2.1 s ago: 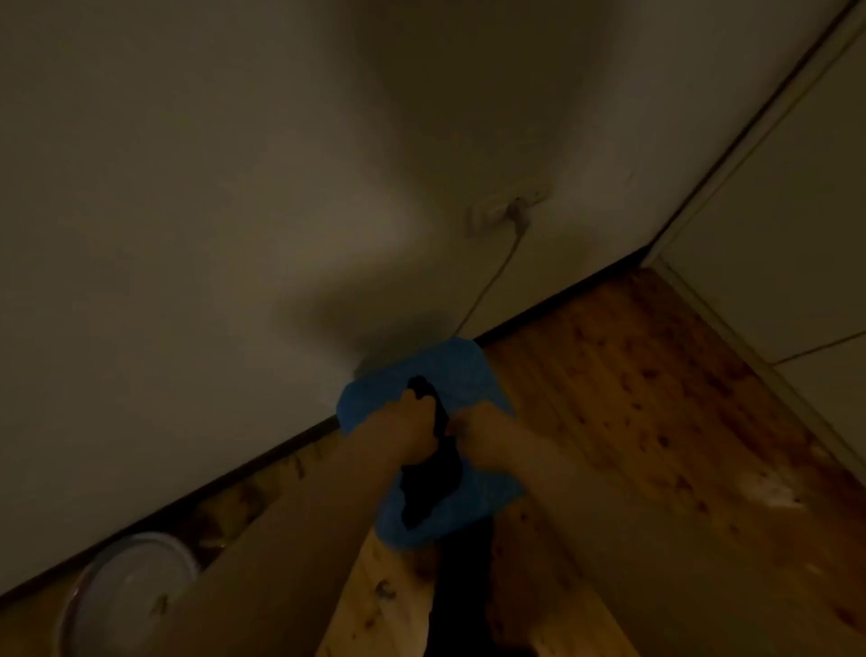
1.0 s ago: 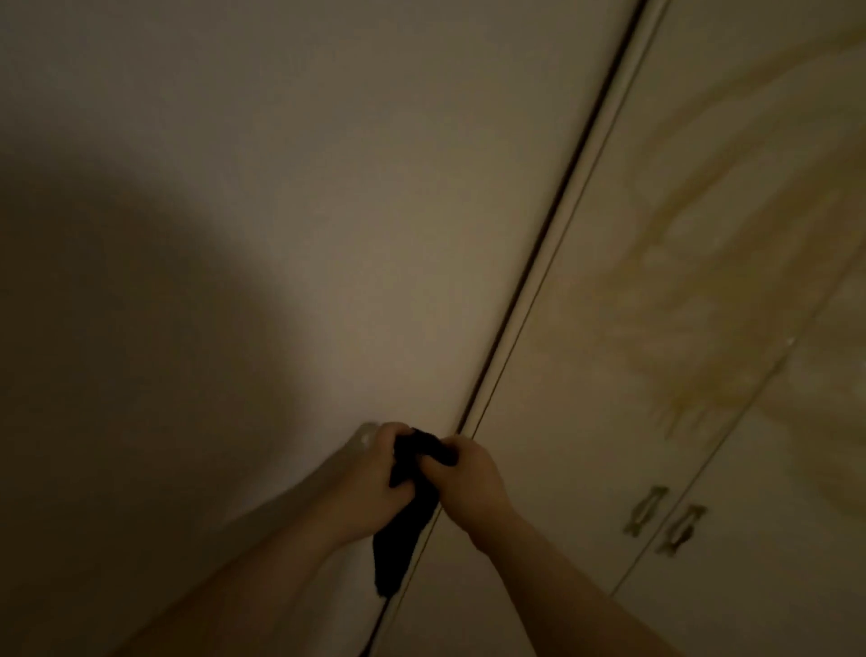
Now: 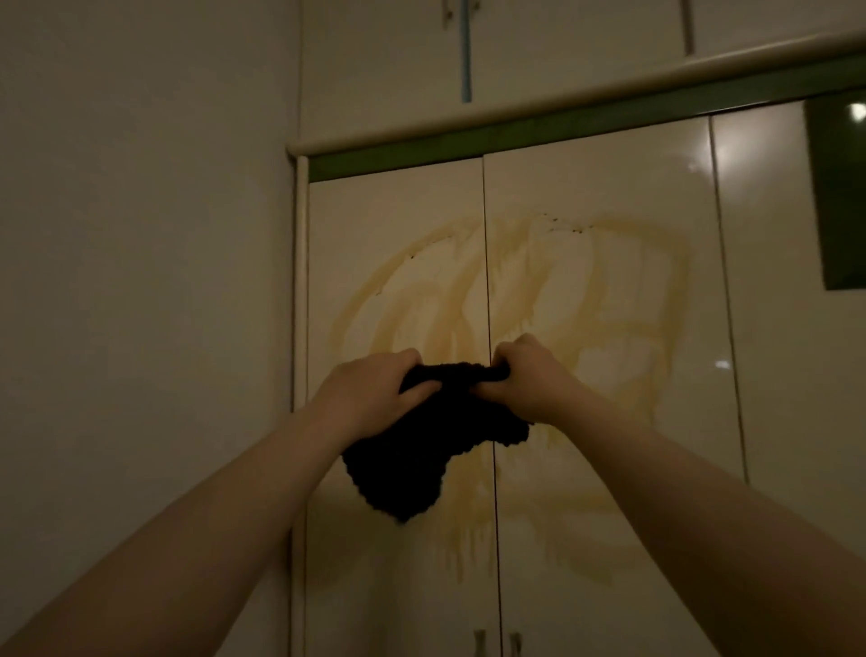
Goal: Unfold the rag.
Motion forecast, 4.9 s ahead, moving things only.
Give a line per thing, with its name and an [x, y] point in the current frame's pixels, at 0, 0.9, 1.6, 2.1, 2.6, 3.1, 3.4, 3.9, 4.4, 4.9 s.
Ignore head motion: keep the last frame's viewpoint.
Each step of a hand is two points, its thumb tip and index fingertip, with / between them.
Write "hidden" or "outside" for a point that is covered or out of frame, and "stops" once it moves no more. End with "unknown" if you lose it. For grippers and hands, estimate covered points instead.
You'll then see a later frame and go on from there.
dark rag with scalloped edges: [419, 433] [492, 389] [496, 411] [491, 414] [467, 422] [470, 426] [477, 426] [467, 387] [409, 330] [393, 318]
left hand: [439, 381]/[416, 380] [491, 339]/[492, 340] [494, 359]/[499, 366] [454, 319]/[456, 315] [438, 306]/[437, 313] [419, 339]/[420, 331] [408, 345]/[407, 333] [374, 340]/[407, 323] [353, 279]/[361, 264] [344, 267]/[350, 249]
right hand: [468, 384]/[494, 379] [551, 334]/[554, 325] [525, 319]/[518, 306] [517, 389]/[500, 342] [487, 407]/[466, 394] [490, 357]/[497, 348] [490, 343]/[520, 360] [490, 294]/[483, 275] [454, 259]/[449, 247] [444, 259]/[437, 249]

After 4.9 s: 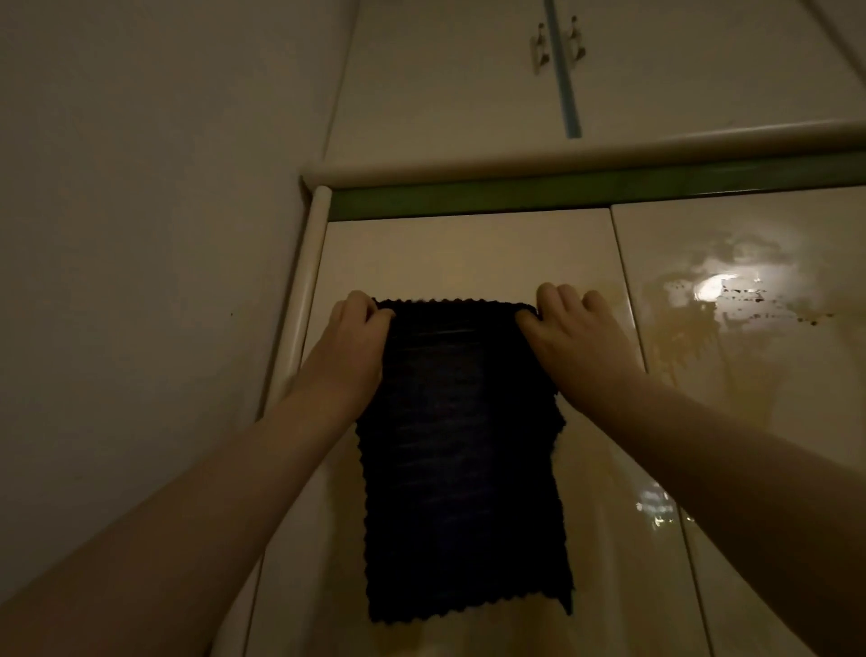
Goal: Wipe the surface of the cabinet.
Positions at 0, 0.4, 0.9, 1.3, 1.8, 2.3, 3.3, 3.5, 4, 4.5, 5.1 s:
dark rag with scalloped edges: [461, 458] [450, 417] [445, 426] [451, 406] [444, 406] [418, 367] [412, 400] [422, 433] [439, 426] [474, 346] [552, 413]
left hand: [371, 351]/[389, 319] [381, 326]/[369, 325] [413, 330]/[373, 293] [410, 319]/[384, 286] [412, 343]/[384, 302] [377, 313]/[353, 285] [370, 341]/[336, 292] [373, 373]/[343, 316] [392, 350]/[352, 302] [460, 303]/[415, 249] [531, 359]/[465, 312]
right hand: [571, 349]/[554, 331] [516, 322]/[515, 306] [440, 339]/[449, 336] [459, 321]/[478, 306] [447, 347]/[470, 291] [430, 305]/[466, 254] [432, 343]/[445, 282] [434, 386]/[456, 316] [457, 372]/[472, 305] [501, 291]/[517, 242] [574, 356]/[588, 293]

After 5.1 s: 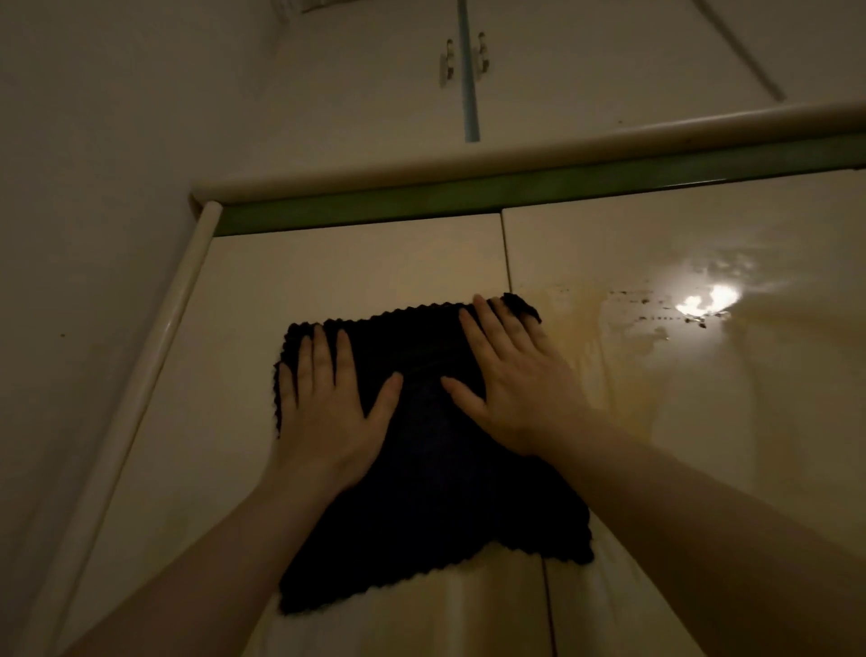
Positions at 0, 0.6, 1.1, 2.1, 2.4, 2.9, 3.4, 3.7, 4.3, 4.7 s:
dark rag with scalloped edges: [425, 442] [530, 396] [529, 381] [652, 420] [658, 368] [710, 406] [836, 538] [860, 555] [851, 435] [863, 452]
left hand: [394, 379]/[334, 327] [507, 335]/[452, 278] [506, 326]/[453, 271] [624, 354]/[549, 287] [639, 315]/[570, 257] [685, 345]/[616, 282] [784, 448]/[701, 363] [807, 463]/[717, 372] [824, 363]/[740, 288] [843, 378]/[757, 303]
right hand: [447, 373]/[468, 302] [571, 334]/[590, 268] [565, 322]/[585, 260] [693, 349]/[700, 275] [701, 310]/[709, 244] [763, 346]/[760, 271] outside outside outside outside

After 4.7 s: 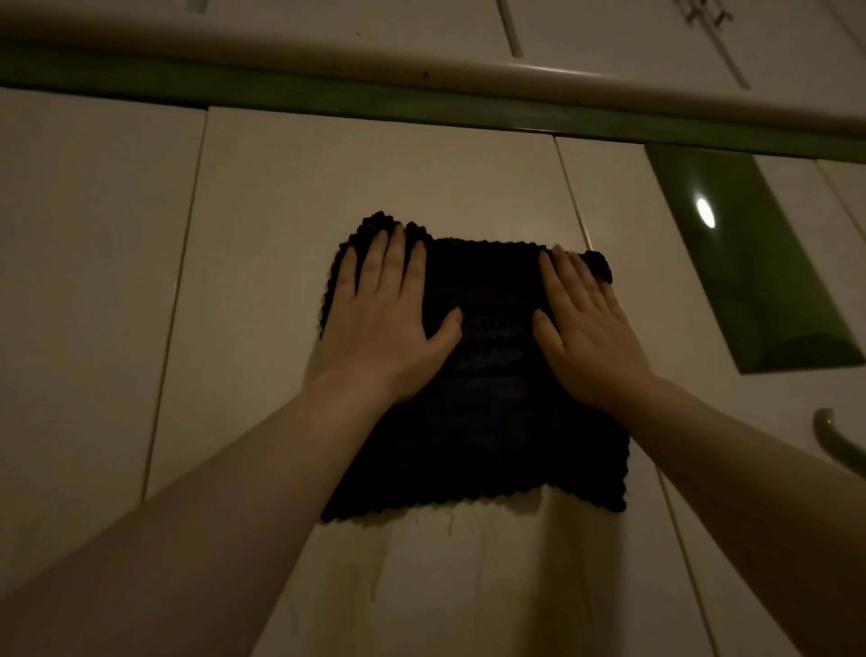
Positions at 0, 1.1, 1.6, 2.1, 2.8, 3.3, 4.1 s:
dark rag with scalloped edges: [479, 371] [406, 413] [293, 329] [261, 384] [139, 611] [70, 415] outside
left hand: [458, 303]/[416, 233] [371, 340]/[338, 255] [242, 269]/[206, 194] [207, 319]/[168, 239] [84, 519]/[34, 403] outside outside
right hand: [535, 310]/[545, 251] [465, 350]/[489, 279] [340, 267]/[362, 200] [315, 324]/[343, 254] [226, 511]/[274, 408] [117, 336]/[167, 252] outside/[17, 314]

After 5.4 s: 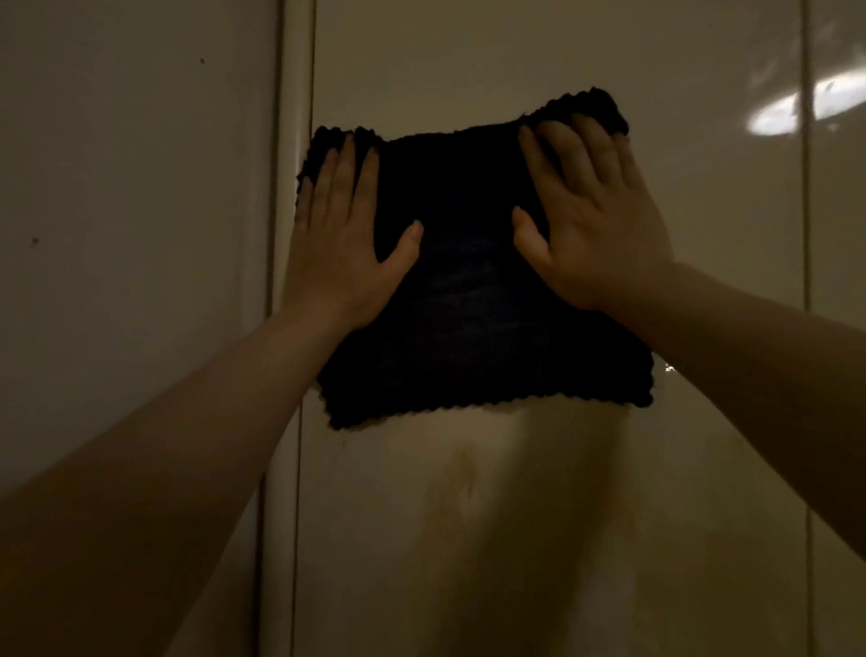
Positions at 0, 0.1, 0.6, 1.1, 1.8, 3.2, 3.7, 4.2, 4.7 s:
dark rag with scalloped edges: [471, 268] [470, 289] [482, 440] [478, 553] [603, 399] [840, 429] outside outside outside
left hand: [414, 219]/[368, 147] [416, 244]/[367, 171] [418, 392]/[363, 322] [408, 493]/[356, 418] [543, 346]/[487, 268] [783, 356]/[717, 261] [843, 407]/[748, 292] outside/[811, 430] outside
right hand: [517, 208]/[539, 131] [516, 230]/[534, 153] [518, 369]/[532, 289] [520, 494]/[528, 410] [671, 340]/[690, 258] outside outside outside outside

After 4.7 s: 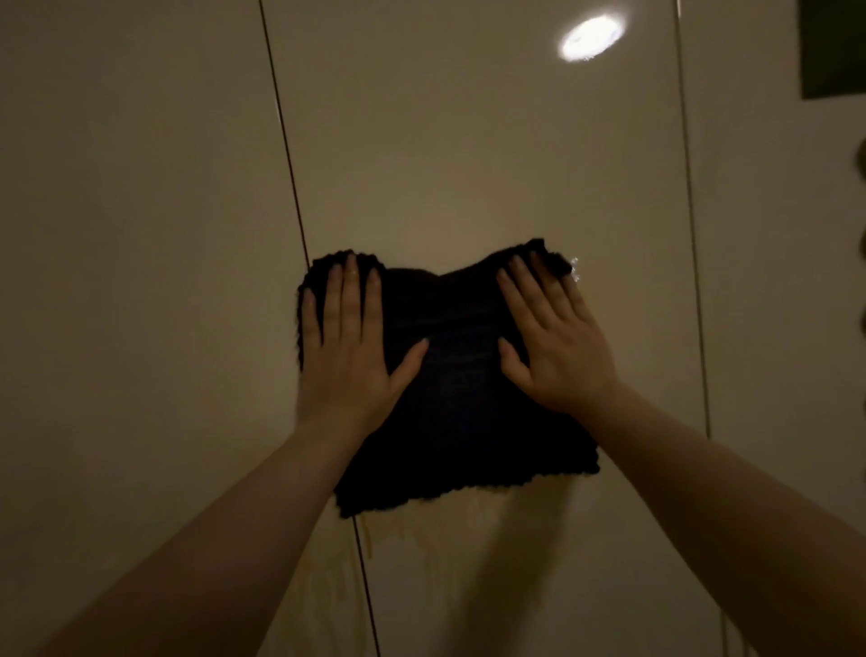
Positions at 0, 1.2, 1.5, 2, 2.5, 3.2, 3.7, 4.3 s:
dark rag with scalloped edges: [452, 381] [532, 357] [552, 427] [547, 502] [491, 478] [267, 466] [119, 513] [116, 557]
left hand: [422, 337]/[367, 271] [516, 322]/[476, 253] [535, 393]/[506, 323] [527, 462]/[520, 396] [462, 439]/[461, 377] [215, 443]/[186, 376] [64, 496]/[21, 437] [45, 566]/[17, 530]
right hand: [500, 332]/[507, 270] [595, 311]/[612, 254] [614, 379]/[634, 324] [614, 458]/[643, 409] [551, 443]/[583, 386] [304, 417]/[321, 352] [148, 460]/[158, 394] [129, 500]/[116, 447]

